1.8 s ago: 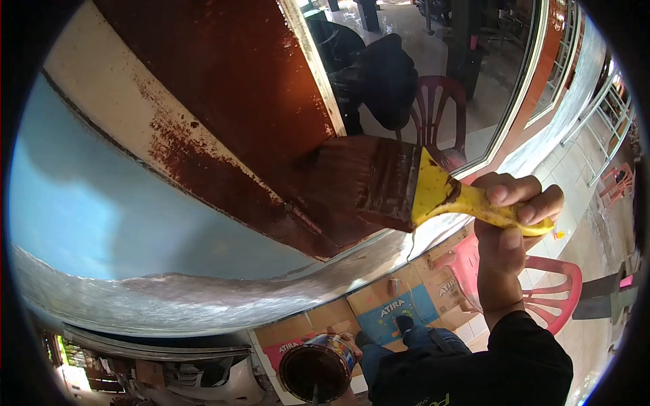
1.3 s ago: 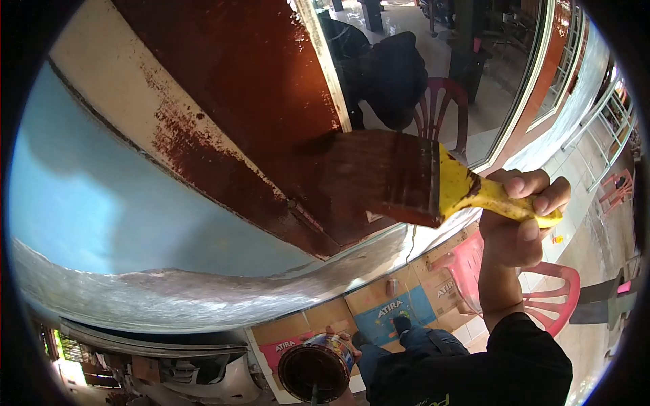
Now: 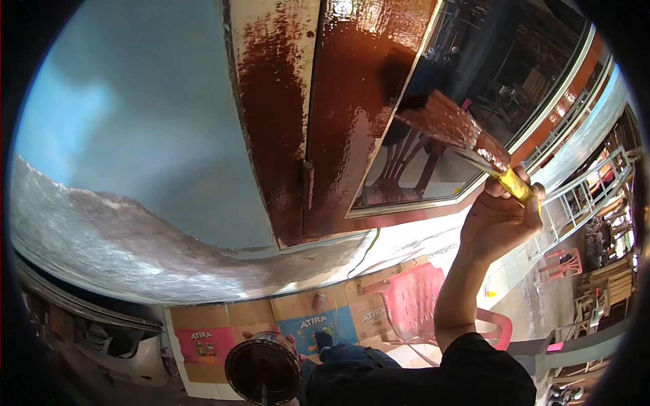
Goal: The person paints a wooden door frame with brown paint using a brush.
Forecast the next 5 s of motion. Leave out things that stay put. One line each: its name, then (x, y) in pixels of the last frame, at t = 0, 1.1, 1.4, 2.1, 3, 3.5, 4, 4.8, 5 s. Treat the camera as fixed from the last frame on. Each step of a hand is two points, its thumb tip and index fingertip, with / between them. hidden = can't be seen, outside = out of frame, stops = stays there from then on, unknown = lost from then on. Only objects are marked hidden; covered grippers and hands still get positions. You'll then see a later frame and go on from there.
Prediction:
yellow-handled paintbrush: (479, 148) (463, 168) (461, 168) (449, 180) (434, 187) (426, 201) (446, 194) (483, 249) (473, 278)
open can of brown paint with stirring rod: (263, 368) (266, 375) (268, 375) (267, 378) (267, 380) (262, 382) (266, 389) (265, 398) (258, 399)
left hand: (246, 353)/(252, 328) (249, 356)/(272, 335) (249, 360)/(268, 335) (243, 360)/(258, 338) (248, 364)/(252, 344) (245, 369)/(264, 348) (250, 378)/(269, 354) (254, 398)/(272, 373) (249, 402)/(265, 374)
right hand: (533, 199)/(535, 187) (513, 214)/(515, 205) (512, 216)/(513, 206) (503, 224)/(504, 212) (496, 222)/(503, 219) (482, 222)/(490, 221) (487, 218)/(494, 216) (521, 268)/(517, 266) (506, 294)/(501, 289)

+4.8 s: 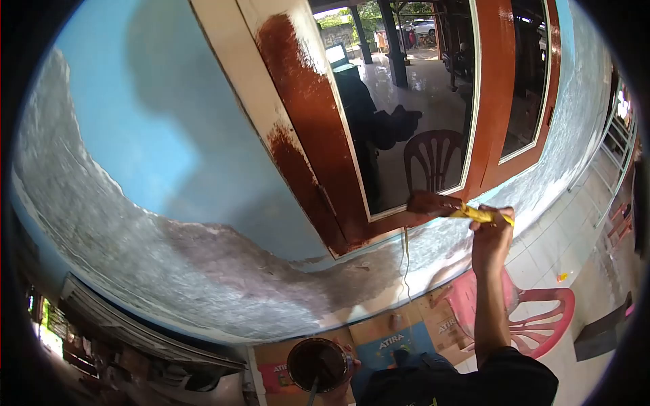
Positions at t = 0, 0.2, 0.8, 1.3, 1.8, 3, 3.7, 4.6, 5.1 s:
yellow-handled paintbrush: (457, 209) (473, 240) (468, 285) (437, 320) (421, 336) (315, 349) (302, 352) (371, 343) (402, 290)
open can of brown paint with stirring rod: (318, 364) (310, 361) (286, 344) (281, 329) (302, 328) (311, 344) (311, 349) (325, 340) (331, 334)
left hand: (309, 364)/(324, 343) (302, 362)/(317, 340) (282, 343)/(300, 326) (283, 322)/(301, 312) (298, 315)/(315, 303) (281, 326)/(303, 313) (283, 330)/(308, 317) (298, 322)/(321, 312) (314, 312)/(335, 308)
right hand: (501, 214)/(498, 214) (511, 247)/(505, 243) (494, 300)/(484, 299) (457, 338)/(448, 335) (451, 350)/(442, 338) (316, 367)/(343, 358) (299, 371)/(321, 364) (406, 340)/(393, 332) (428, 293)/(421, 286)

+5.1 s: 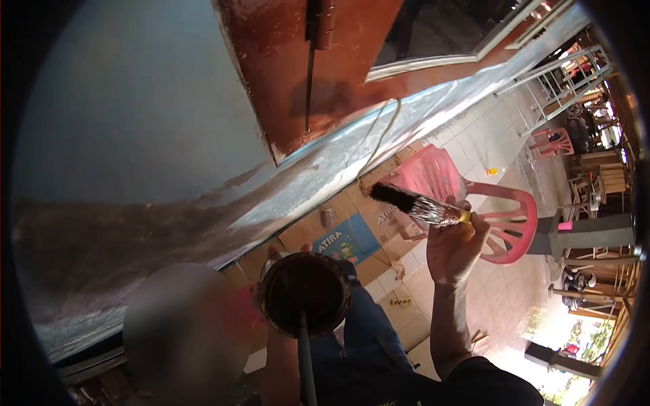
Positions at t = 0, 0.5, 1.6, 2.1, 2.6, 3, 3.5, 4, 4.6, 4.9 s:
yellow-handled paintbrush: (431, 210) (389, 153) (384, 143) (384, 133) (395, 129) (378, 137) (399, 135) (412, 125) (420, 122) (419, 124)
open can of brown paint with stirring rod: (304, 293) (299, 293) (308, 303) (308, 309) (311, 310) (311, 311) (311, 310) (314, 307) stops
left hand: (262, 266)/(290, 247) (268, 276)/(278, 250) (282, 296)/(285, 271) (284, 303)/(282, 278) (285, 303)/(283, 281) (285, 307)/(282, 283) (284, 303)/(284, 278) (289, 299)/(289, 275) (291, 293)/(291, 270) (287, 293)/(302, 267)
right hand: (479, 216)/(470, 206) (444, 158)/(435, 148) (438, 153)/(432, 142) (443, 149)/(437, 140) (453, 150)/(446, 142) (440, 152)/(434, 144) (450, 155)/(447, 147) (463, 152)/(459, 144) (469, 148)/(464, 140) (465, 147)/(458, 139)

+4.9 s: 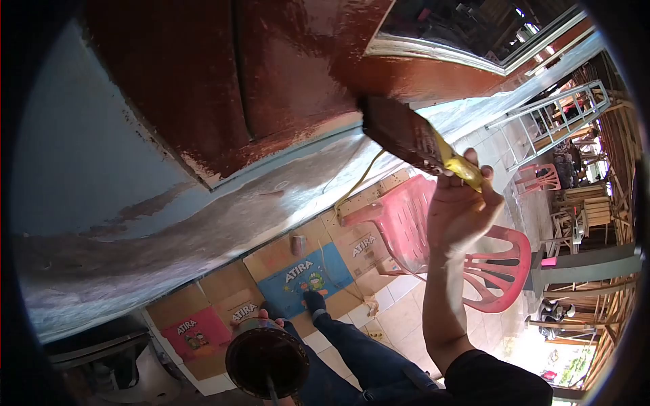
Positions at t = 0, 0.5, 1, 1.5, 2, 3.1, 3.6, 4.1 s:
yellow-handled paintbrush: (431, 147) (457, 194) (383, 311) (319, 354) (309, 372) (372, 316) (380, 294) (397, 197)
open can of brown paint with stirring rod: (267, 360) (267, 354) (283, 332) (275, 345) (276, 351) (288, 331) (289, 326) (279, 329)
left hand: (235, 345)/(256, 314) (233, 327)/(258, 302) (229, 326)/(244, 292) (221, 343)/(233, 304) (223, 349)/(234, 309) (234, 327)/(251, 287) (237, 320)/(256, 280) (237, 325)/(247, 287)
right hand: (492, 186)/(485, 174) (506, 210)/(498, 202) (453, 290)/(444, 278) (375, 379)/(401, 344) (343, 399)/(373, 365) (428, 279)/(419, 272) (453, 261)/(442, 253) (476, 210)/(469, 196)

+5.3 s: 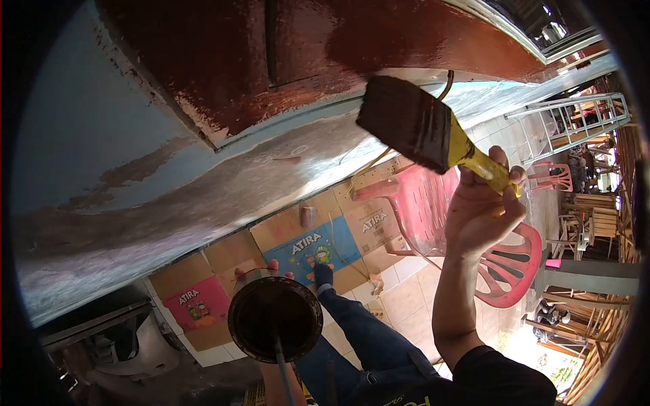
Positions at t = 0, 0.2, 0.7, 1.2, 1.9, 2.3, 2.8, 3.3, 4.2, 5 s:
yellow-handled paintbrush: (443, 140) (413, 144) (439, 140) (404, 157) (409, 154) (420, 146) (407, 159) (439, 138) (442, 205) outside
open can of brown paint with stirring rod: (275, 317) (275, 317) (273, 321) (273, 324) (271, 323) (271, 323) (272, 325) (274, 326) (267, 326) (250, 394)
left hand: (235, 313)/(239, 269) (237, 313)/(240, 269) (234, 315)/(237, 273) (234, 316)/(238, 276) (235, 306)/(248, 275) (235, 301)/(251, 275) (232, 289)/(266, 273) (236, 303)/(250, 274) (224, 312)/(243, 276) (161, 368)/(186, 321)
right hand: (512, 192)/(514, 175) (505, 195)/(506, 175) (509, 203)/(513, 183) (496, 209)/(498, 191) (500, 212)/(503, 193) (499, 211)/(505, 192) (499, 216)/(510, 200) (506, 213)/(512, 196) (510, 232)/(504, 216) unknown

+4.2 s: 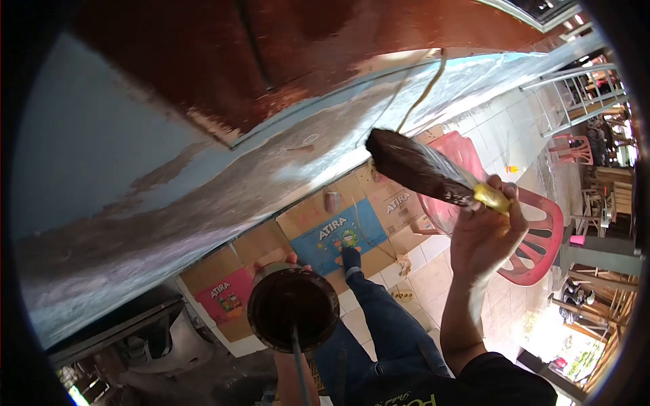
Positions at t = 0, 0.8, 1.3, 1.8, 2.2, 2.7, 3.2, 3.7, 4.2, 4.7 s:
yellow-handled paintbrush: (449, 181) outside outside outside outside outside outside outside outside (373, 404)
open can of brown paint with stirring rod: (292, 308) (273, 369) (245, 393) (240, 399) (234, 401) (237, 393) (260, 388) (254, 382) (252, 382) (258, 385)
left hand: (252, 297)/(268, 262) (191, 351)/(215, 304) (172, 371)/(186, 328) (170, 378)/(178, 335) (166, 379)/(174, 336) (165, 368)/(179, 325) (184, 363)/(209, 316) (181, 356)/(205, 311) (179, 355)/(202, 313) (185, 359)/(209, 317)

